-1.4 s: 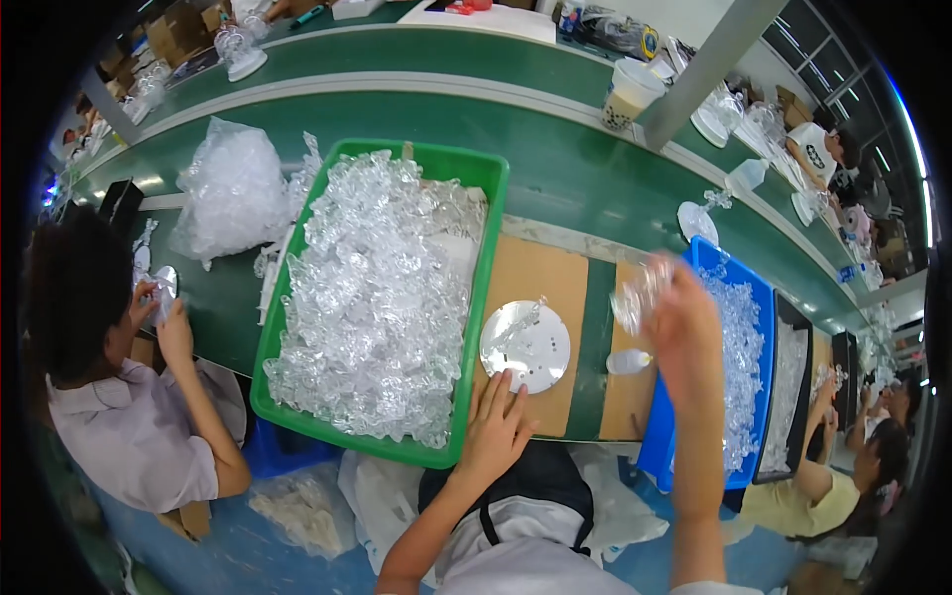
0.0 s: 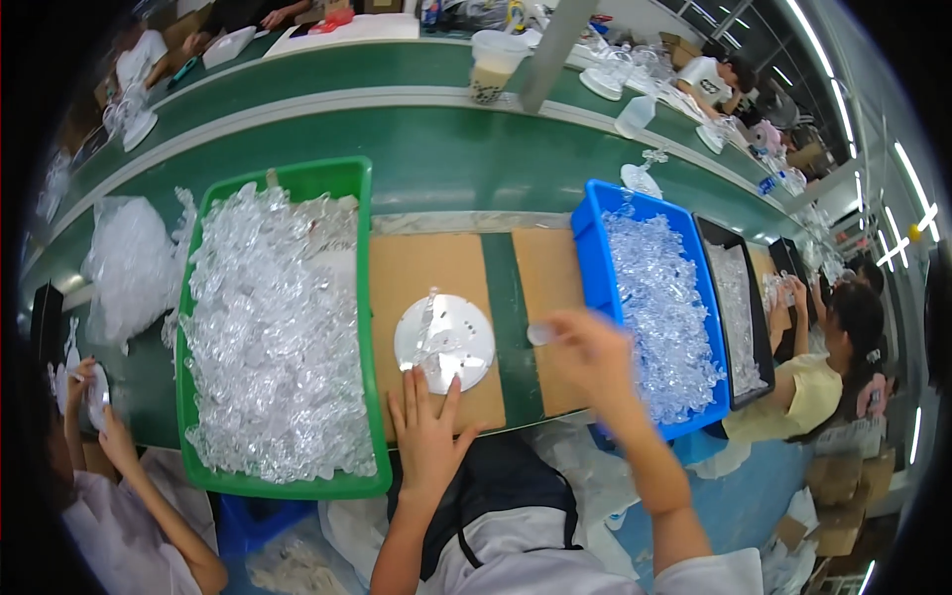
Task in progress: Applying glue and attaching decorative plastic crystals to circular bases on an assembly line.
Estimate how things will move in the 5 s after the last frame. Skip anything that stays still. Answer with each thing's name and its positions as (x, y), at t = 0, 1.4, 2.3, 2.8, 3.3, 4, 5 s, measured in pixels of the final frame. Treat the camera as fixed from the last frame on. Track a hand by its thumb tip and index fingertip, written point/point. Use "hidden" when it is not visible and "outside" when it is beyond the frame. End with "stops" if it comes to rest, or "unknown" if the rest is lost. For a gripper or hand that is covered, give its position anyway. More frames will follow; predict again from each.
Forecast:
small glue bottle with yellow nozzle: (540, 333) (540, 333) (540, 333) (562, 320) (523, 406) (525, 401) (519, 409)
small clear plastic crystal figure: hidden (482, 400) (485, 352) stops
left hand: (482, 426)/(459, 379) (477, 418)/(463, 377) (452, 405)/(445, 379) (459, 385)/(453, 362) (452, 387)/(447, 361) (453, 387)/(446, 363) (444, 390)/(439, 369)
right hand: (560, 337)/(556, 308) (489, 409)/(478, 389) (481, 360)/(489, 349) (544, 338)/(575, 316) (511, 422)/(518, 392) (508, 417)/(515, 390) (498, 427)/(513, 401)

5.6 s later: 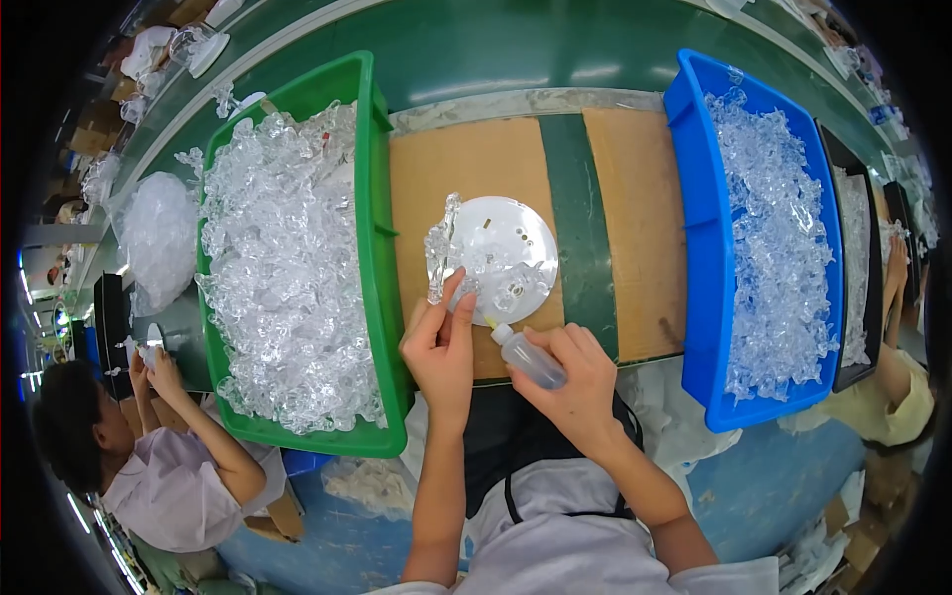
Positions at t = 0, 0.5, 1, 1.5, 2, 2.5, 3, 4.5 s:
small glue bottle with yellow nozzle: (530, 358) (591, 310) (626, 240) stops
white round base with clear cross: (498, 260) (498, 260) (498, 260) (483, 264) (493, 190) (828, 73) stops
white round base with clear cross: hidden (263, 89) (263, 89) (263, 89) (263, 89) (391, 54) (504, 178) (503, 286)
left hand: (469, 297)/(456, 272) (464, 301)/(455, 274) (471, 300)/(456, 273) (508, 346)/(490, 319) (504, 349)/(488, 325) (509, 344)/(496, 321) (500, 333)/(466, 300) (492, 348)/(482, 315)
right hand: (520, 366)/(535, 338) (580, 332)/(614, 288) (612, 273)/(663, 235) (485, 288)/(497, 275) (517, 118)/(499, 115) (429, 10)/outside (553, 138)/(543, 123) (542, 318)/(543, 293)

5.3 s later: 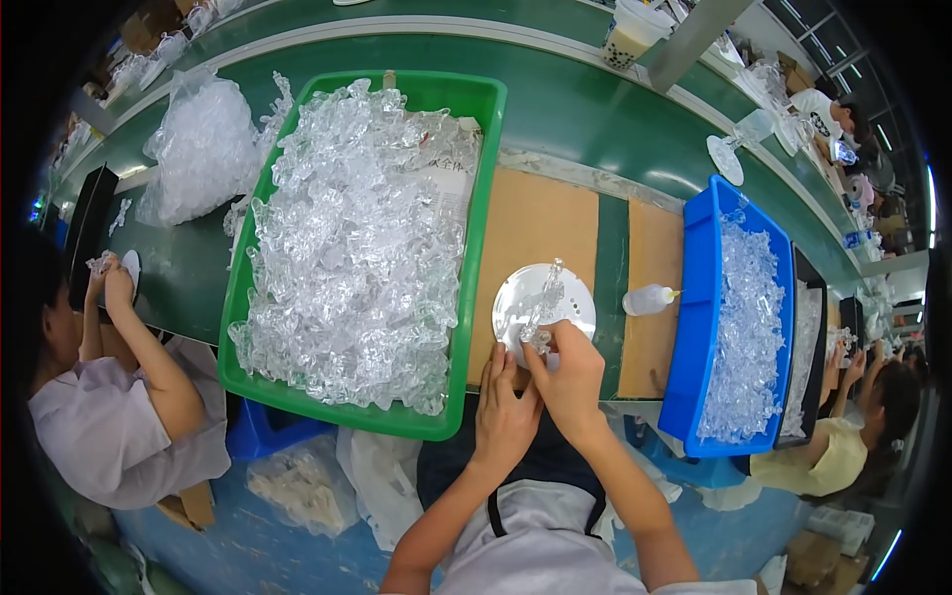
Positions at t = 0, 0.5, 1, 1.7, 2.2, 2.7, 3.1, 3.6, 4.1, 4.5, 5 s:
small glue bottle with yellow nozzle: (649, 300) (649, 300) (649, 300) (649, 300) (649, 300) (649, 300) (649, 300) (649, 300) (615, 401) (596, 402) (602, 398)
left hand: (540, 391)/(538, 364) (538, 398)/(543, 357) (539, 397)/(542, 357) (531, 390)/(540, 354) (531, 390)/(540, 355) (534, 392)/(543, 357) (531, 392)/(533, 359) (536, 364)/(534, 334) (527, 366)/(529, 338) unknown
right hand: (528, 343)/(547, 335) (536, 353)/(550, 333) (710, 333)/(713, 314) (727, 377)/(740, 355) (727, 378)/(734, 352) (571, 346)/(585, 325) (566, 345)/(574, 326) (600, 345)/(624, 329) (595, 408)/(613, 377) (573, 416)/(587, 381) (578, 408)/(593, 375)

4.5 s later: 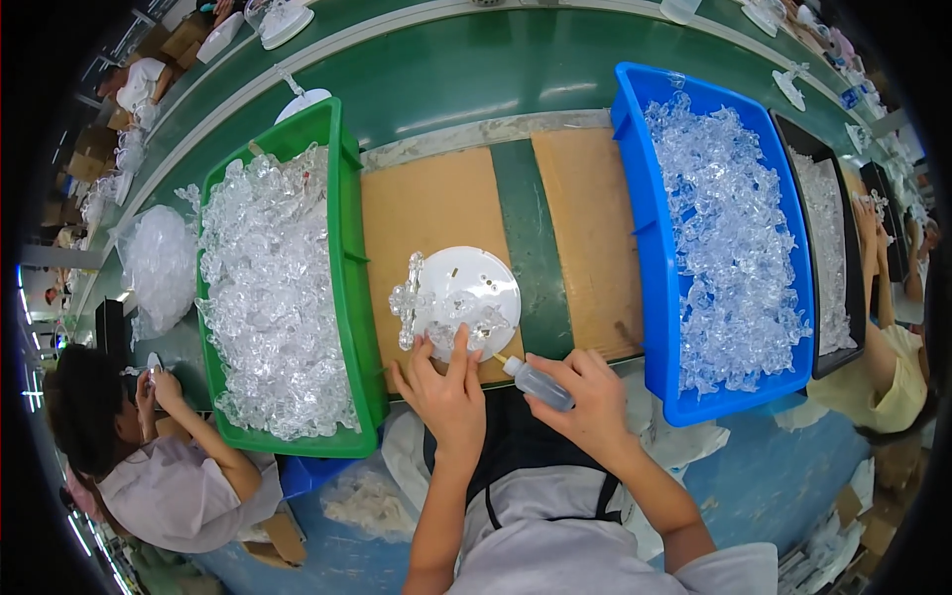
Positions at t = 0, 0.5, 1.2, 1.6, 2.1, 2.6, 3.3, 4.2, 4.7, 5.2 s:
small glue bottle with yellow nozzle: (540, 384) (547, 377) (550, 378) (540, 378) (510, 392) (505, 390) (559, 253) stops
white round base with clear cross: (464, 303) (464, 303) (464, 303) (464, 303) (464, 303) (464, 303) (464, 303) (464, 303) (451, 134) (452, 38)
white round base with clear cross: (303, 106) (303, 106) (303, 106) (303, 106) (303, 106) (303, 106) (303, 106) (303, 106) (303, 106) (564, 30)
right hand: (536, 397)/(535, 359) (540, 387)/(542, 350) (543, 386)/(549, 352) (535, 384)/(541, 349) (505, 400)/(513, 367) (500, 396)/(506, 366) (558, 280)/(597, 236) (466, 336)/(458, 300) (473, 84)/(453, 77) (637, 11)/(632, 2)

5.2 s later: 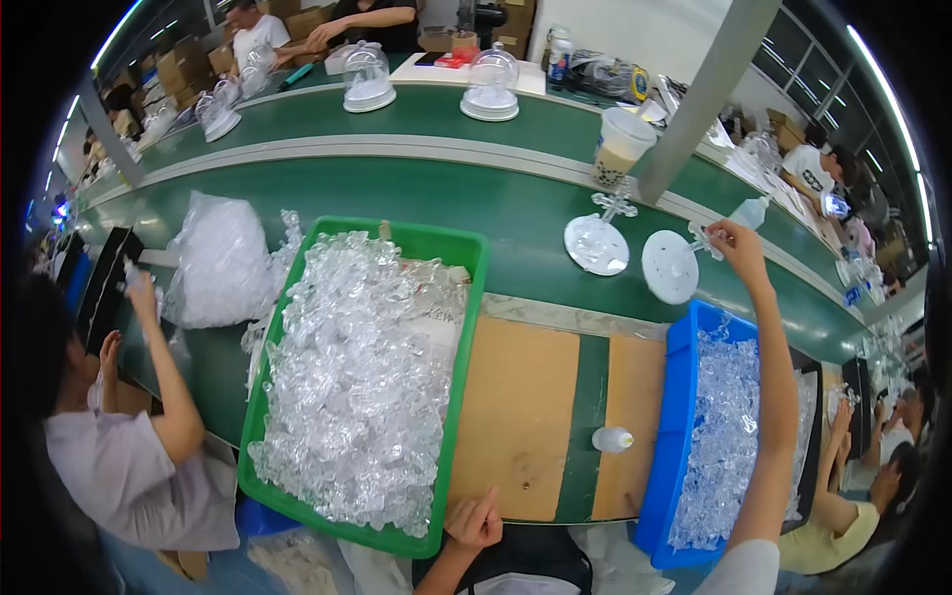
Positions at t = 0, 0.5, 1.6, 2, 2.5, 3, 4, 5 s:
white round base with clear cross: (671, 266) (499, 444) (516, 444) stops
large clear plastic crystal figure: hidden hidden (518, 545) (531, 526) (523, 479) (508, 474) (514, 467) (514, 467)
small clear plastic crystal figure: hidden hidden hidden hidden hidden hidden (567, 496) (541, 468)
left hand: (489, 505)/(492, 486) (522, 494)/(521, 457) (501, 529)/(523, 494) (531, 540)/(524, 497) (533, 515)/(523, 482) (529, 515)/(522, 486) (523, 509)/(519, 476) (517, 480)/(512, 461)
right hand: (713, 240)/(711, 229) (469, 302)/(469, 281) (540, 538)/(512, 533) (543, 529)/(547, 489) (519, 478)/(530, 464) (503, 471)/(517, 460) (583, 499)/(586, 490) (592, 447)/(618, 425)

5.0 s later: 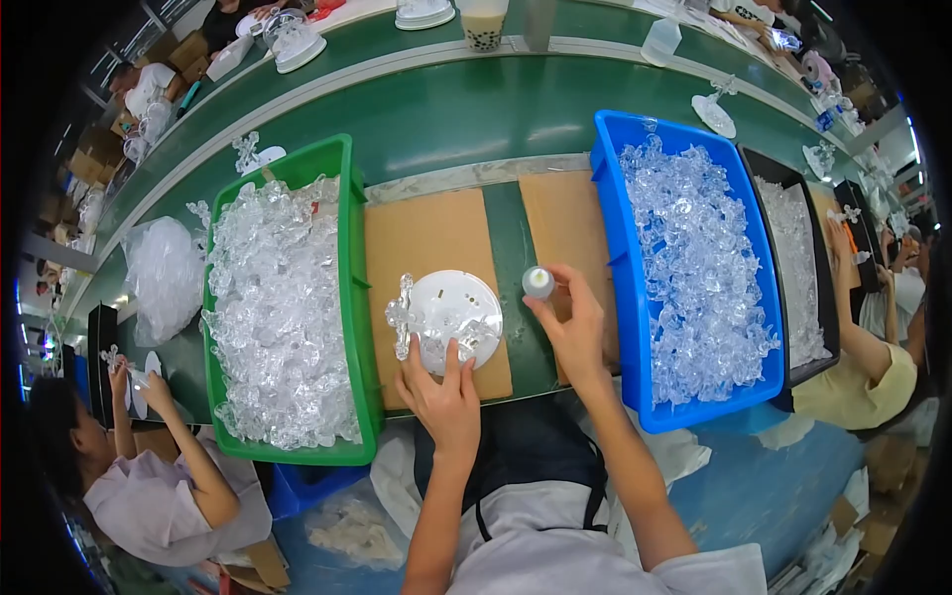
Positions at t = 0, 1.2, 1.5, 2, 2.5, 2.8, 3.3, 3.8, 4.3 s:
small glue bottle with yellow nozzle: (537, 284) (519, 388) (525, 382) (529, 375) (520, 399) (494, 401) (486, 397) (553, 315) (558, 282)
right hand: (533, 301)/(554, 268) (518, 400)/(508, 366) (521, 396)/(514, 360) (523, 387)/(522, 351) (511, 411)/(516, 374) (488, 413)/(491, 379) (482, 407)/(481, 375) (541, 333)/(569, 301) (558, 338)/(586, 298)

